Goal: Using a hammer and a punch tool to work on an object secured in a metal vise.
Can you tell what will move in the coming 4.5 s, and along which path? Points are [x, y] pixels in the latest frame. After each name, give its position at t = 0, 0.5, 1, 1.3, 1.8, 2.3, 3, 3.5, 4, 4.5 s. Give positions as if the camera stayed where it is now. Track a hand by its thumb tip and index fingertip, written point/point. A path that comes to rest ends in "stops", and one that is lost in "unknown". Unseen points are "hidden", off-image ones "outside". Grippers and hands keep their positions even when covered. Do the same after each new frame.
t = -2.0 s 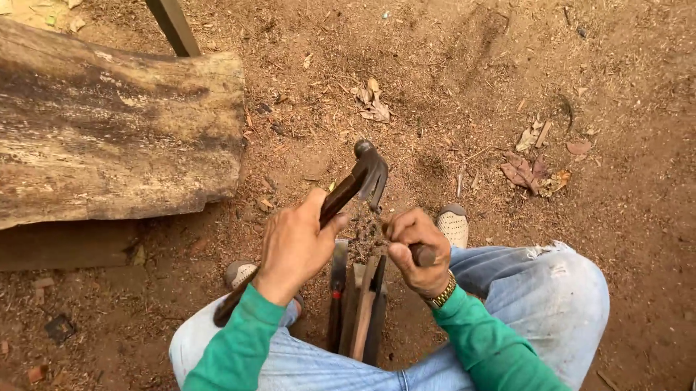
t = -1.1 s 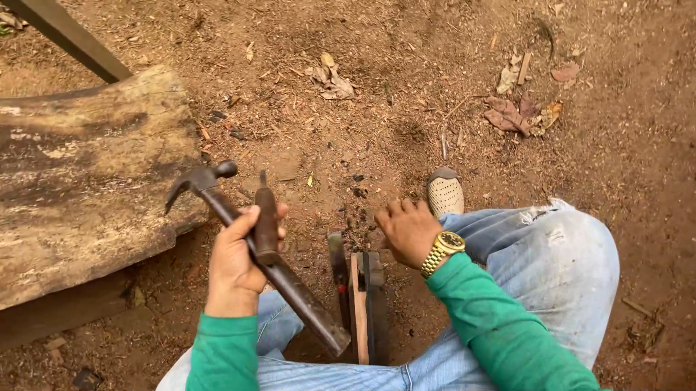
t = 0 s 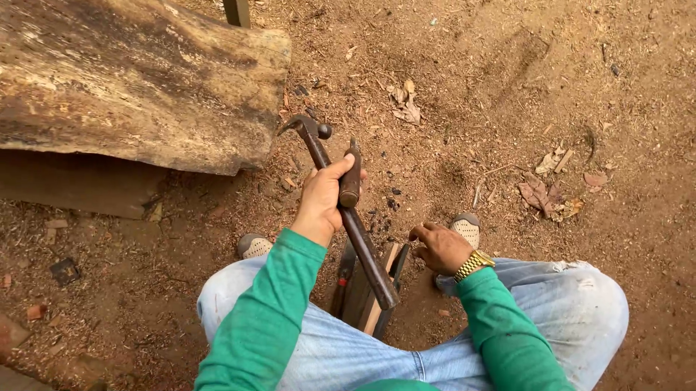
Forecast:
claw hammer with dark wooden handle: [341, 202] [371, 233] [370, 223] [376, 198] [380, 200] [386, 194] [374, 200] [374, 199] [377, 198] [370, 214]
wooden-handled punch chisel: [351, 176] [395, 215] [443, 240] [423, 253] [416, 246] [419, 246] [419, 244] [420, 243] [417, 244] hidden
left hand: [349, 157]/[352, 161] [397, 199]/[388, 206] [400, 189]/[387, 202] [405, 193]/[390, 193] [405, 198]/[389, 194] [412, 195]/[400, 178] [403, 196]/[382, 192] [401, 197]/[383, 190] [406, 197]/[387, 188] [380, 218]/[381, 201]
right hand: [414, 253]/[412, 239] [392, 247]/[404, 214] [449, 236]/[444, 226] [409, 241]/[413, 248] [399, 232]/[405, 240] [401, 229]/[404, 242] [401, 227]/[404, 242] [402, 226]/[405, 240] [397, 227]/[399, 239] [394, 235]/[395, 233]

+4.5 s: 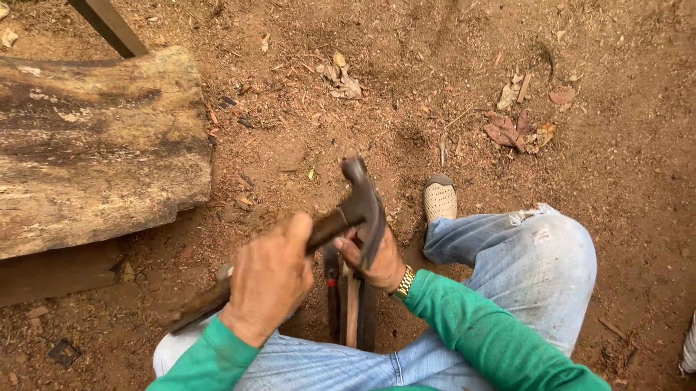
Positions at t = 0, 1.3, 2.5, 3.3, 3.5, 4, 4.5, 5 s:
claw hammer with dark wooden handle: [288, 249] [267, 263] [263, 268] [282, 258] [266, 264] [268, 266] [264, 279] [251, 283]
wooden-handled punch chisel: hidden hidden [360, 271] [367, 249] hidden hidden hidden hidden
left hand: [304, 248]/[296, 232] [288, 269]/[295, 252] [274, 269]/[265, 256] [291, 257]/[286, 242] [299, 256]/[301, 246] [293, 262]/[299, 249] [287, 257]/[286, 249] [280, 279]/[288, 264]
right hand: [342, 248]/[346, 244] [344, 256]/[347, 259] [339, 269]/[340, 269] [346, 242]/[350, 247] [345, 246]/[343, 246] [347, 251]/[350, 255] [341, 255]/[344, 253] [341, 269]/[342, 260]

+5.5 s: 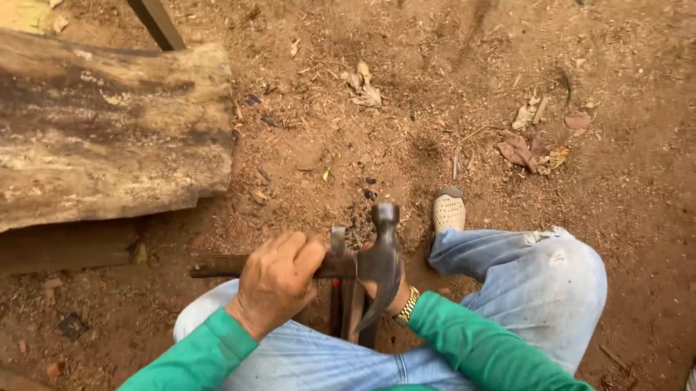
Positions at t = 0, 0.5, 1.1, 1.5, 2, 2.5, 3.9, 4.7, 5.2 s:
claw hammer with dark wooden handle: [310, 265] [302, 209] [327, 243] [304, 208] [301, 219] [282, 220] [327, 253] [319, 246] [322, 246]
wooden-handled punch chisel: hidden [416, 264] [347, 224] [321, 193] [315, 204] [295, 203] [346, 221] [393, 257] [397, 248]
dark and pale wooden workpiece: [361, 310] [361, 310] [361, 310] [369, 286] [353, 260] [352, 239] [377, 305] stops
left hand: [313, 271]/[321, 251] [323, 211]/[308, 204] [348, 217]/[338, 221] [318, 191]/[309, 197] [311, 203]/[306, 206] [295, 201]/[290, 203] [343, 217]/[341, 219] [334, 202]/[327, 216] [339, 204]/[331, 219]
right hand: [360, 273]/[360, 263] [397, 268]/[402, 273] [374, 292]/[377, 213] [379, 299]/[363, 279] [357, 250]/[365, 234] [351, 204]/[360, 214] [362, 242]/[380, 209] [373, 263]/[382, 262] [374, 252]/[385, 250]

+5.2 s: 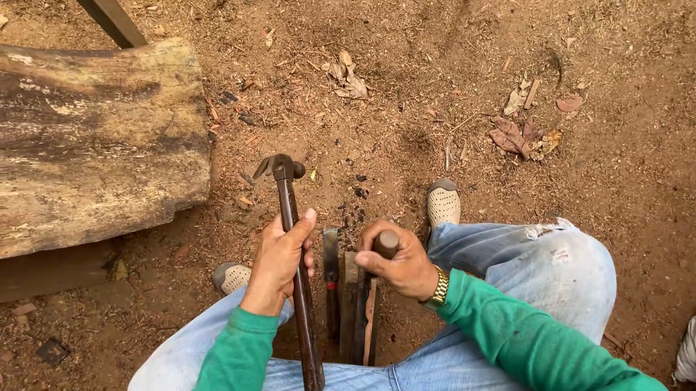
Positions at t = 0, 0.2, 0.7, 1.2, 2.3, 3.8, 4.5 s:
claw hammer with dark wooden handle: [298, 261] [296, 259] [298, 261] [299, 259] [334, 334] [339, 343] [311, 338]
wooden-handled punch chisel: [378, 258] [371, 263] [371, 264] [371, 265] hidden hidden [367, 268]
left hand: [312, 213]/[306, 229] [314, 212]/[304, 227] [315, 213]/[307, 229] [319, 214]/[310, 227] [355, 341]/[357, 289] [347, 344]/[337, 299] [321, 341]/[307, 292]
right hand: [353, 266]/[366, 261] [351, 264]/[359, 259] [349, 265]/[359, 259] [349, 265]/[360, 260] [343, 281]/[348, 271] [339, 277]/[350, 265] [348, 262]/[355, 263]

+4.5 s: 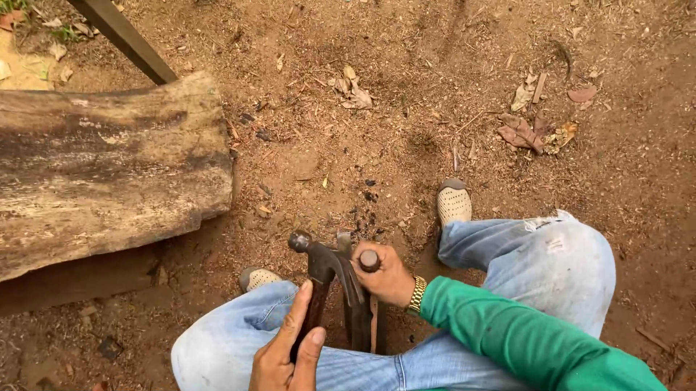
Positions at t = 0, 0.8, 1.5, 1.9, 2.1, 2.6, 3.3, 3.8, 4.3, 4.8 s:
claw hammer with dark wooden handle: [308, 326] [308, 323] [320, 322] [320, 326] [315, 349] [327, 321] [319, 335] [333, 324] [294, 319] [327, 301]
wooden-handled punch chisel: [368, 269] [369, 265] hidden hidden hidden hidden [367, 261] [372, 260] [377, 258] hidden
left hand: [316, 329]/[305, 286] [316, 325]/[306, 285] [332, 334]/[333, 286] [335, 334]/[340, 283] [328, 345]/[313, 294] [343, 324]/[345, 270] [328, 329]/[311, 289] [346, 331]/[350, 286] [304, 313]/[295, 274] [344, 306]/[341, 255]
right hand: [349, 263]/[357, 265] [348, 265]/[357, 267] [352, 281]/[349, 271] [339, 279]/[349, 273] [353, 277]/[353, 254] [348, 283]/[345, 263] [354, 287]/[353, 267] [347, 287]/[364, 284] [356, 256]/[370, 263] [354, 258]/[364, 254]

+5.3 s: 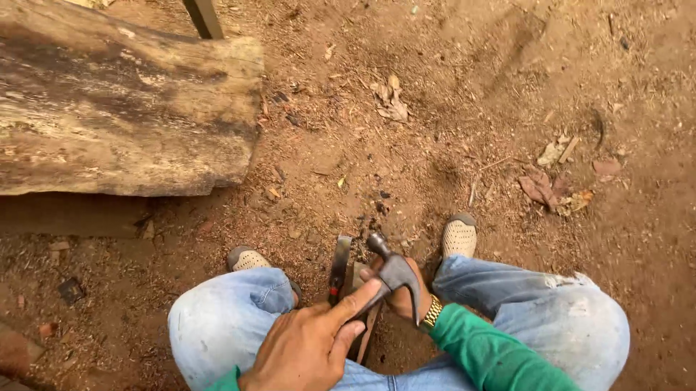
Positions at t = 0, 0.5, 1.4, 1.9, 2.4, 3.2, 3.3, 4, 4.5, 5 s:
claw hammer with dark wooden handle: [337, 324] [349, 318] [341, 297] [340, 315] [355, 305] [336, 321] [333, 323] [298, 281] [302, 275] [307, 273]
wooden-handled punch chisel: hidden hidden [403, 264] hidden hidden hidden hidden [424, 241] [414, 246] [410, 256]
left hand: [357, 331]/[376, 280] [364, 335]/[375, 271] [359, 303]/[364, 250] [362, 323]/[381, 273] [373, 314]/[391, 255] [360, 324]/[373, 276] [352, 324]/[366, 276] [314, 239]/[301, 213] [308, 235]/[295, 213] [317, 231]/[298, 208]
right hand: [363, 270]/[371, 275] [367, 270]/[375, 277] [380, 257]/[380, 251] [373, 264]/[376, 266] [373, 263]/[383, 270] [374, 270]/[380, 274] [372, 278]/[381, 268] [416, 220]/[423, 233] [405, 226]/[412, 236] [398, 242]/[407, 251]

